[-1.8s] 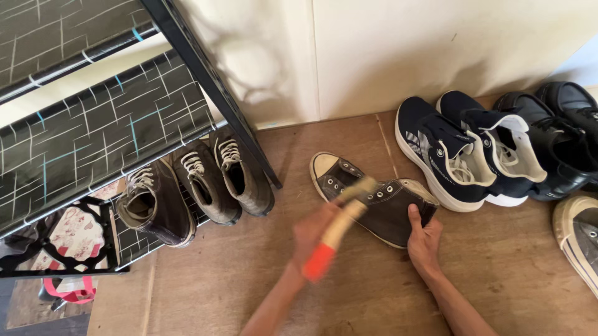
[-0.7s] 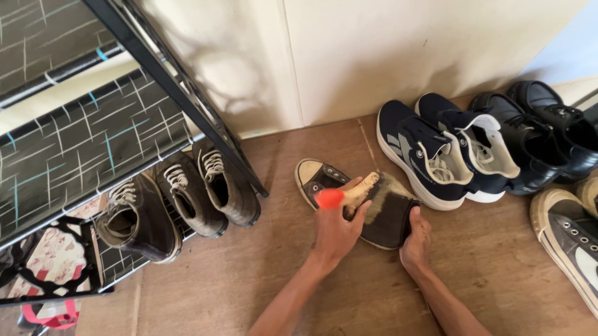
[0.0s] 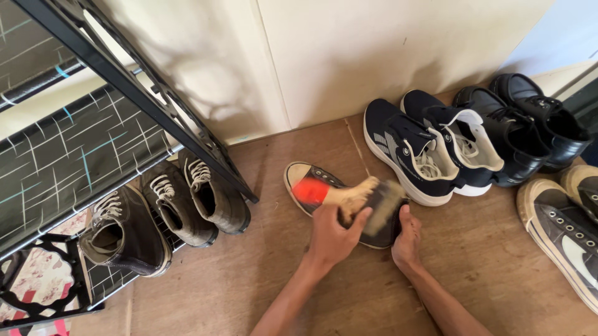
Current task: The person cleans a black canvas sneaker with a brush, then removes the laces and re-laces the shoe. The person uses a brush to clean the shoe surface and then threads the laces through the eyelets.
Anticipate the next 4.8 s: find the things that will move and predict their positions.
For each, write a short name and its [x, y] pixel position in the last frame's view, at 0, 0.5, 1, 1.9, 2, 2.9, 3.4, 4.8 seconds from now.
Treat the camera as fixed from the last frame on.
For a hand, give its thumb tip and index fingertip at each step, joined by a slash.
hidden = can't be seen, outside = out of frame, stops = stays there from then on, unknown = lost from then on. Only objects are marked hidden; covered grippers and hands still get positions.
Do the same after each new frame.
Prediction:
wooden brush with red-tipped handle: [349, 198] [350, 196] [341, 196] [336, 196] [338, 200] [338, 193] [335, 194] [340, 194]
left hand: [369, 210]/[355, 208] [364, 211]/[350, 204] [351, 214]/[330, 212] [338, 209]/[331, 195] [341, 215]/[336, 198] [346, 204]/[337, 195] [348, 203]/[341, 191] [350, 206]/[337, 200]

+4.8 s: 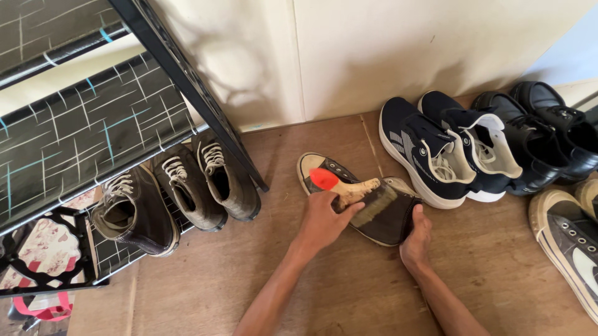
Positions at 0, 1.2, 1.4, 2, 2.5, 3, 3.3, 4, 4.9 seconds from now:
wooden brush with red-tipped handle: [353, 190] [325, 185] [320, 206] [325, 220] [305, 188] [322, 176] [301, 160] [308, 157] [306, 182]
left hand: [363, 203]/[350, 196] [328, 197]/[318, 185] [332, 214]/[325, 201] [336, 223]/[331, 210] [310, 191]/[302, 181] [326, 190]/[313, 186] [309, 170]/[300, 163] [320, 168]/[311, 161] [303, 191]/[299, 171]
right hand: [420, 208]/[400, 201] [399, 203]/[395, 218] [398, 202]/[394, 218] [397, 206]/[392, 215] [397, 205]/[396, 226] [398, 206]/[395, 223] [397, 206]/[393, 217] [396, 204]/[395, 224] [398, 208]/[393, 215]

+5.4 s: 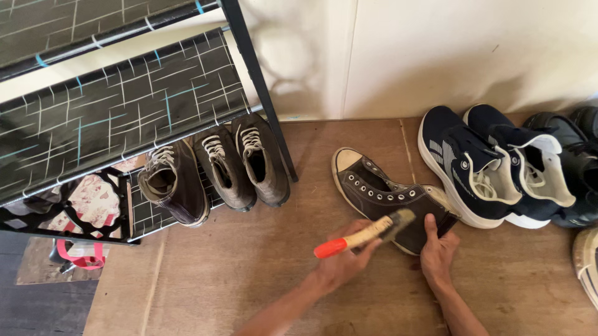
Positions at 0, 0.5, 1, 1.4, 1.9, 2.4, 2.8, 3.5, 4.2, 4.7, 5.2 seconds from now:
wooden brush with red-tipped handle: [368, 233] [344, 221] [341, 219] [368, 251] [326, 204] [373, 256] [331, 195] [329, 186] [347, 191] [361, 219] [337, 194]
left hand: [379, 240]/[373, 226] [349, 225]/[351, 207] [348, 221]/[346, 209] [368, 257]/[374, 239] [333, 200]/[328, 189] [382, 260]/[380, 247] [332, 198]/[330, 184] [335, 189]/[330, 178] [353, 195]/[347, 185] [373, 228]/[369, 213] [336, 210]/[337, 184]

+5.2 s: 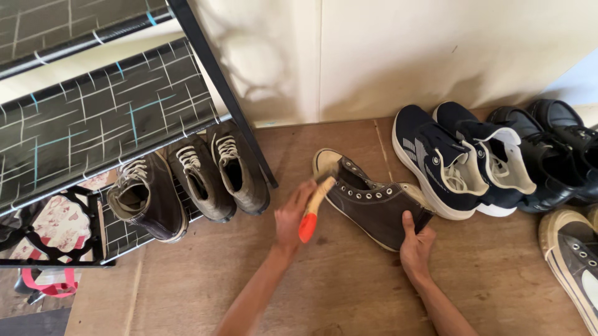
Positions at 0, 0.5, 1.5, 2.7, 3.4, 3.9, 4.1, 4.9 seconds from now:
black canvas high-top sneaker: [372, 202] [373, 201] [384, 206] [364, 250] [376, 251] [379, 244] [378, 246] [373, 246]
wooden brush with red-tipped handle: [319, 197] [351, 229] [296, 189] [279, 188] [320, 192] [351, 215] [336, 199] [328, 200]
left hand: [319, 213]/[318, 187] [357, 232]/[352, 218] [314, 189]/[306, 176] [299, 189]/[290, 178] [335, 200]/[329, 188] [356, 228]/[354, 212] [348, 208]/[341, 196] [335, 200]/[332, 186]
right hand: [407, 215]/[402, 224] [407, 213]/[401, 224] [433, 208]/[428, 206] [351, 206]/[366, 180] [376, 210]/[369, 203] [391, 202]/[383, 195] [388, 203]/[380, 198] [384, 207]/[375, 202]

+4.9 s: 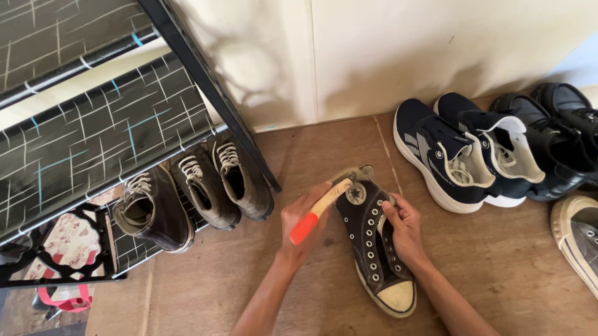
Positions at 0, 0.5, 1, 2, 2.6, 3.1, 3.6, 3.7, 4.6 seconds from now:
black canvas high-top sneaker: [377, 243] [376, 243] [376, 241] [383, 216] [380, 215] [378, 209] [384, 206] [386, 206] [393, 202]
wooden brush with red-tipped handle: [327, 201] [338, 213] [323, 198] [341, 207] [338, 205] [357, 228] [365, 233] stops
left hand: [333, 199]/[330, 186] [347, 228]/[345, 212] [332, 197]/[326, 185] [345, 216]/[344, 200] [334, 211]/[337, 194] [362, 243]/[358, 227] [366, 242]/[365, 227] [367, 255]/[367, 241] [375, 251]/[373, 236]
right hand: [384, 202]/[375, 199] [384, 202]/[377, 197] [383, 202]/[375, 199] [384, 172]/[378, 172] [385, 172]/[379, 171] [391, 169]/[385, 168] [399, 169]/[391, 165] [399, 169]/[393, 164] [405, 168]/[398, 163]

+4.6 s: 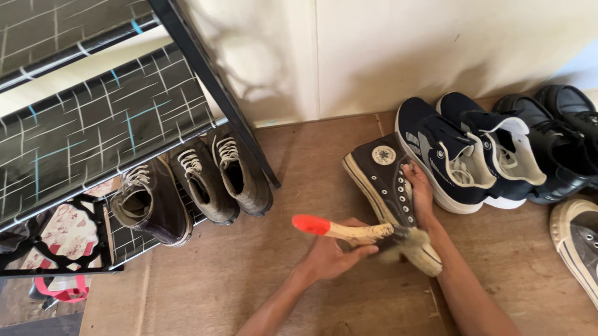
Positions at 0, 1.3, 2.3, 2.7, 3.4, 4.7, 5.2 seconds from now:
black canvas high-top sneaker: [391, 202] [388, 199] [370, 200] stops
wooden brush with red-tipped handle: [361, 234] [373, 224] [373, 236] [384, 221] [381, 215] [381, 224] [385, 246]
left hand: [372, 250]/[370, 235] [365, 235]/[371, 215] [354, 249]/[363, 229] [371, 235]/[376, 218] [371, 225]/[370, 215] [362, 233]/[374, 216] [380, 261]/[367, 250]
right hand: [404, 167]/[397, 162] [405, 168]/[399, 165] [380, 163]/[376, 159] [379, 164]/[375, 162] stops

